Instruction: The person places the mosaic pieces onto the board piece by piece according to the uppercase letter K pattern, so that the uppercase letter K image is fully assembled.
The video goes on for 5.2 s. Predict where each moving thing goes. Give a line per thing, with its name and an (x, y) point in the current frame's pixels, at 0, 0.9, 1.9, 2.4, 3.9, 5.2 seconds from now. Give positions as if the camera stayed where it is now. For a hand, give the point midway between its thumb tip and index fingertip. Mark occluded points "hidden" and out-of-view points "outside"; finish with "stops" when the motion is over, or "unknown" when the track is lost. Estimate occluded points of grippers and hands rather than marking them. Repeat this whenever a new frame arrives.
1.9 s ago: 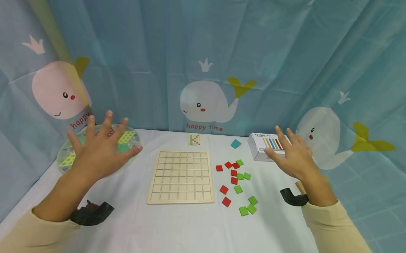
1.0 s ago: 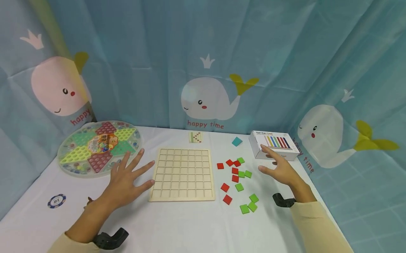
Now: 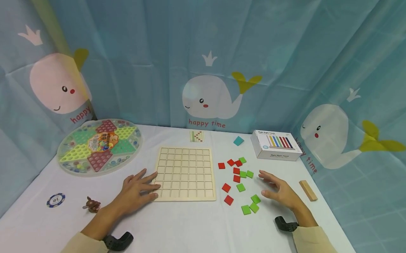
green square mosaic tile: (256, 199) (256, 197) (249, 160) (226, 144) (174, 149) (171, 151)
right hand: (258, 183) (253, 200) (247, 162) (222, 146) (169, 149) (174, 150)

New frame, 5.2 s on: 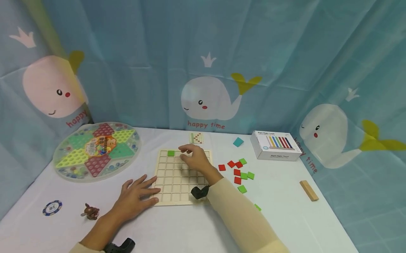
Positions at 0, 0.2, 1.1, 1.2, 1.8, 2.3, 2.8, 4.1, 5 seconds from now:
green square mosaic tile: (258, 207) (258, 207) (258, 207) (258, 207) (258, 207) (255, 204) (255, 193) (195, 165) (174, 157)
right hand: (175, 152) (181, 154) (229, 183) (234, 187) (252, 208) (252, 208) (251, 197) (191, 168) (170, 158)

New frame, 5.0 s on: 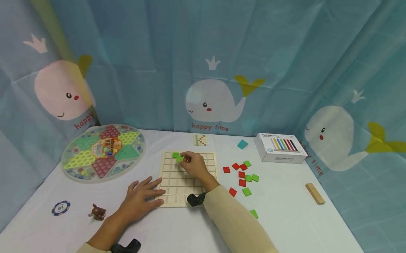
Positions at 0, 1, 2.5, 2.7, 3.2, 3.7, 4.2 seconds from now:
right hand: (175, 160) (170, 160) (218, 195) (227, 201) (245, 211) (249, 218) (251, 209)

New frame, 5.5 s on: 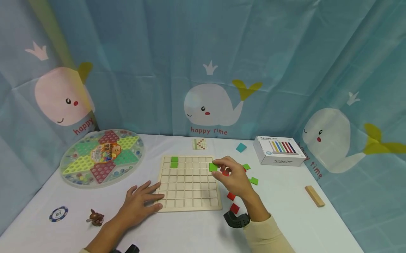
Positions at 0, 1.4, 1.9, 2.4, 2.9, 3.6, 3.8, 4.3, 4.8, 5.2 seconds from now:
green square mosaic tile: (213, 167) (174, 170) stops
right hand: (208, 169) (168, 171) (168, 172) (169, 171) (184, 172) (227, 187) (236, 190) (243, 198) stops

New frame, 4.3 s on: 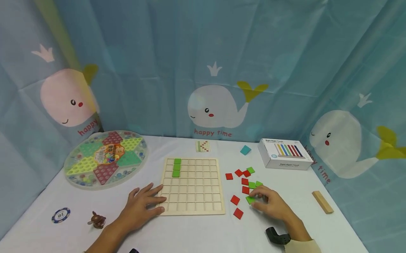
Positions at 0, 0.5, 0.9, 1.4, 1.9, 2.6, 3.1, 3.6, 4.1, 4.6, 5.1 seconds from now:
green square mosaic tile: (251, 200) (250, 200) (250, 199) (253, 192) (238, 178) (195, 171) (177, 177) (175, 180) stops
right hand: (248, 202) (246, 202) (246, 203) (249, 195) (232, 181) (188, 173) (170, 178) (169, 181) (170, 181) (186, 180) (222, 177)

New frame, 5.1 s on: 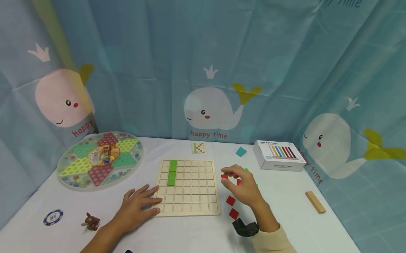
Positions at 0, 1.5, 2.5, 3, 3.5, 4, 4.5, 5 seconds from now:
green square mosaic tile: hidden (255, 182) (252, 167) (217, 166) (188, 172) (174, 181) (171, 187) (170, 190)
right hand: (217, 177) (252, 184) (248, 169) (213, 170) (181, 174) (167, 183) (164, 189) (163, 192)

